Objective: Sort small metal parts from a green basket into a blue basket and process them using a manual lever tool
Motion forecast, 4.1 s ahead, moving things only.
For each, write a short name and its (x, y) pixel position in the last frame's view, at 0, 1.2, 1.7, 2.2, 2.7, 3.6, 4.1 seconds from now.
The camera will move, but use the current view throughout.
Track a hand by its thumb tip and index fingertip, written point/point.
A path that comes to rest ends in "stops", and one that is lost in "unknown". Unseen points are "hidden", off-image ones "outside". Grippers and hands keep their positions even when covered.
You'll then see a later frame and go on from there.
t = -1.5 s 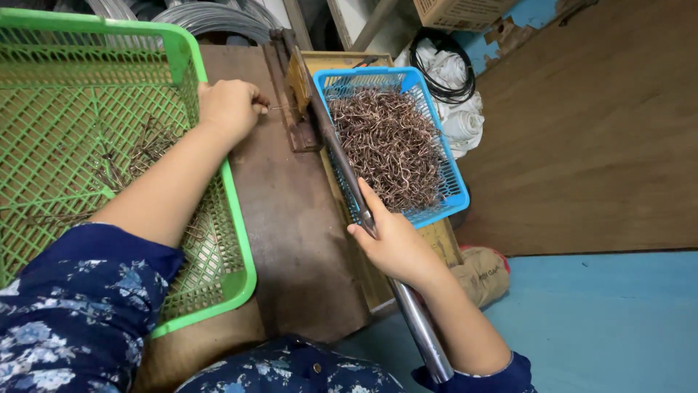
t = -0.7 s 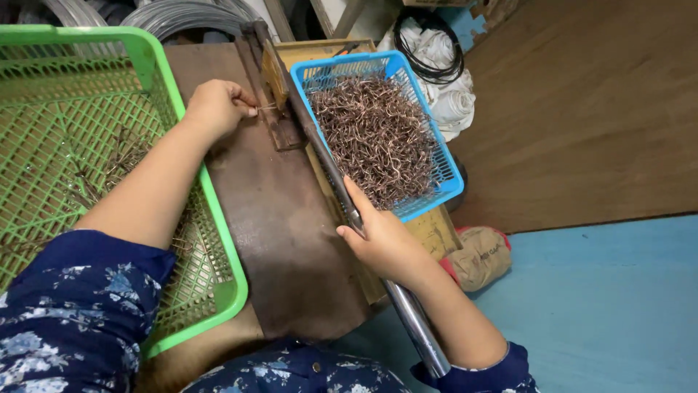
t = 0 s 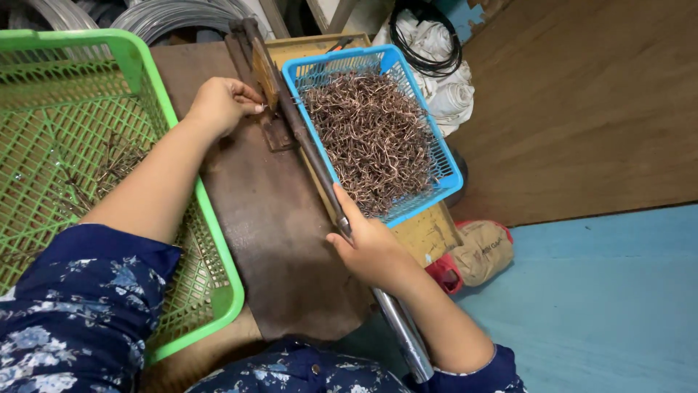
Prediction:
long steel lever handle: (332, 200) (324, 206) (319, 207) (317, 205) (323, 205) (352, 186) (328, 213)
bent copper wire piece: (268, 108) (266, 116) (266, 116) (266, 116) (266, 116) (274, 137) hidden
left hand: (261, 111)/(260, 101) (384, 210)/(381, 165) (379, 216)/(383, 179) (377, 212)/(381, 177) (309, 160)/(303, 140) (255, 147)/(255, 139) (266, 166)/(274, 173)
right hand: (330, 243)/(332, 186) (318, 245)/(335, 234) (330, 252)/(336, 260) (326, 251)/(335, 257) (329, 247)/(325, 204) (353, 226)/(350, 164) (333, 250)/(337, 201)

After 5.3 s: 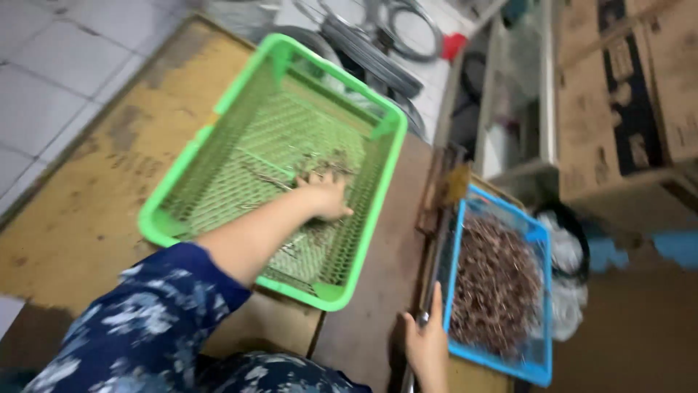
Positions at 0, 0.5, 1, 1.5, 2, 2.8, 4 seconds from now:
left hand: (352, 212)/(340, 177) (328, 226)/(337, 182) (326, 205)/(329, 189) (332, 194)/(333, 183) (319, 185)/(340, 157) (328, 198)/(331, 184) unknown

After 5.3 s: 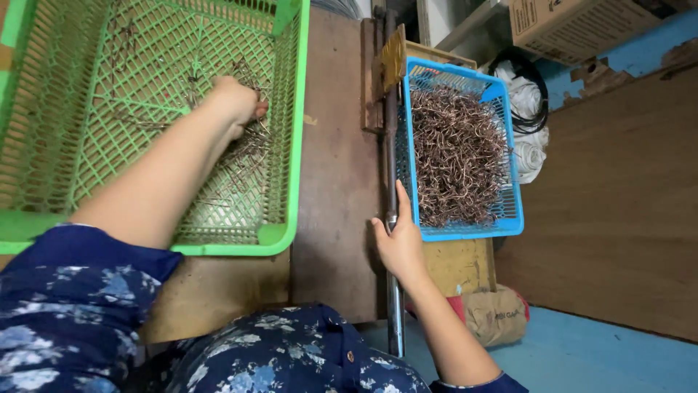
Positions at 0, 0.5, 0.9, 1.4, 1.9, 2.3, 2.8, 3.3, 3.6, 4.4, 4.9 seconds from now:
long steel lever handle: (392, 193) (390, 192) (391, 193) (391, 194) (390, 193) (391, 193) (391, 194) (390, 192) (389, 188) (414, 186) (415, 184)
bent copper wire piece: hidden hidden hidden hidden hidden hidden hidden (259, 84) (304, 69) (333, 78) (330, 84)
left hand: (254, 95)/(247, 91) (253, 97)/(254, 89) (274, 110)/(269, 117) (262, 122)/(244, 105) (266, 104)/(256, 100) (253, 72)/(257, 81) (253, 80)/(260, 82) (258, 93)/(260, 81) (275, 87)/(280, 79) (304, 83)/(314, 75) (318, 84)/(323, 77)
right hand: (375, 225)/(399, 184) (373, 224)/(396, 181) (375, 224)/(398, 182) (378, 224)/(401, 182) (377, 224)/(401, 183) (377, 224)/(401, 182) (377, 224)/(401, 182) (373, 223)/(397, 181) (379, 225)/(402, 181) (406, 222)/(418, 174) (408, 220)/(420, 174)

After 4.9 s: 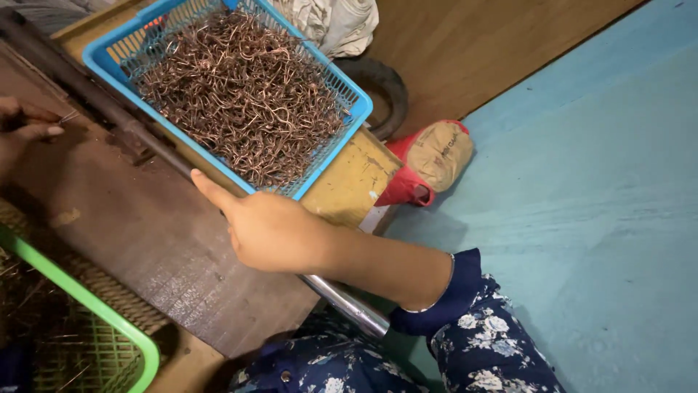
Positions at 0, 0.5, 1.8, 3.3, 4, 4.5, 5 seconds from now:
long steel lever handle: (207, 186) (204, 185) (213, 197) (218, 198) (225, 198) (224, 200) (219, 193)
bent copper wire piece: (69, 117) (98, 95) (68, 119) (68, 119) (73, 114) (76, 110) (94, 118)
left hand: (67, 121)/(63, 109) (77, 113)/(68, 105) (201, 142)/(171, 96) (259, 158)/(255, 111) (221, 134)/(199, 105) (76, 101)/(74, 98) (98, 117)/(106, 113)
right hand: (237, 224)/(203, 169) (238, 229)/(208, 173) (241, 234)/(224, 185) (243, 232)/(246, 205) (236, 237)/(232, 189) (243, 237)/(226, 178) (237, 237)/(215, 164)

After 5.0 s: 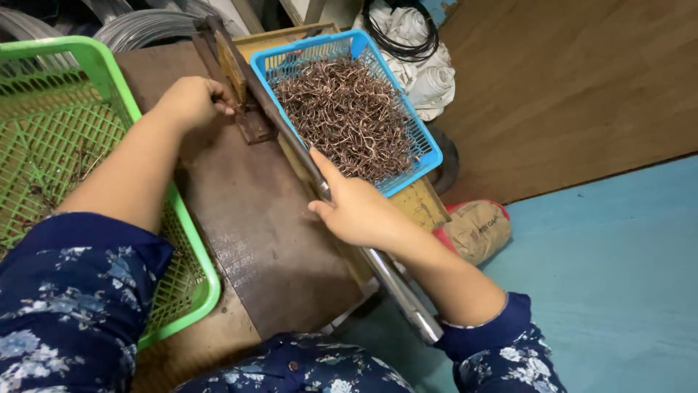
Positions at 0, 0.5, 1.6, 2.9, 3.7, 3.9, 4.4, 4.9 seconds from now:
long steel lever handle: (313, 171) (310, 179) (298, 189) (304, 187) (308, 189) (311, 191) (309, 191) (301, 191)
left hand: (223, 111)/(229, 110) (225, 161)/(223, 159) (206, 226)/(133, 151) (117, 187)/(121, 188) (136, 194)/(135, 184) (101, 182)/(116, 185) (122, 188)/(125, 174) (138, 200)/(136, 187)
right hand: (316, 207)/(315, 152) (313, 218)/(315, 160) (304, 228)/(306, 179) (309, 218)/(311, 175) (310, 220)/(313, 178) (313, 221)/(314, 179) (310, 220)/(311, 176) (304, 225)/(304, 176)

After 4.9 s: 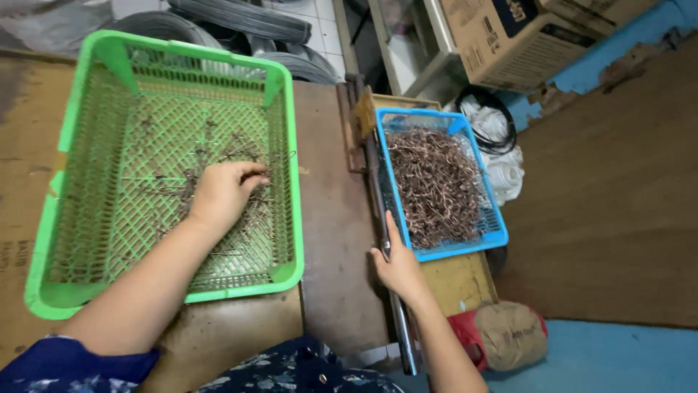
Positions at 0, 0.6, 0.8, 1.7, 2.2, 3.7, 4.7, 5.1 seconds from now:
long steel lever handle: (382, 225) (393, 219) (402, 214) (398, 216) (395, 216) (387, 216) (378, 224) (379, 222)
bent copper wire piece: (279, 159) (335, 138) (341, 137) (355, 138) stops
left hand: (261, 183)/(264, 173) (316, 143)/(314, 139) (316, 135)/(318, 139) (344, 139)/(351, 136) (348, 138)/(354, 134) (433, 218)/(429, 190) (425, 222)/(430, 194) (423, 227)/(427, 196)
right hand: (373, 254)/(388, 214) (384, 255)/(398, 207) (391, 251)/(407, 199) (387, 250)/(400, 205) (388, 246)/(399, 207) (378, 248)/(394, 222) (375, 247)/(386, 238) (374, 251)/(386, 235)

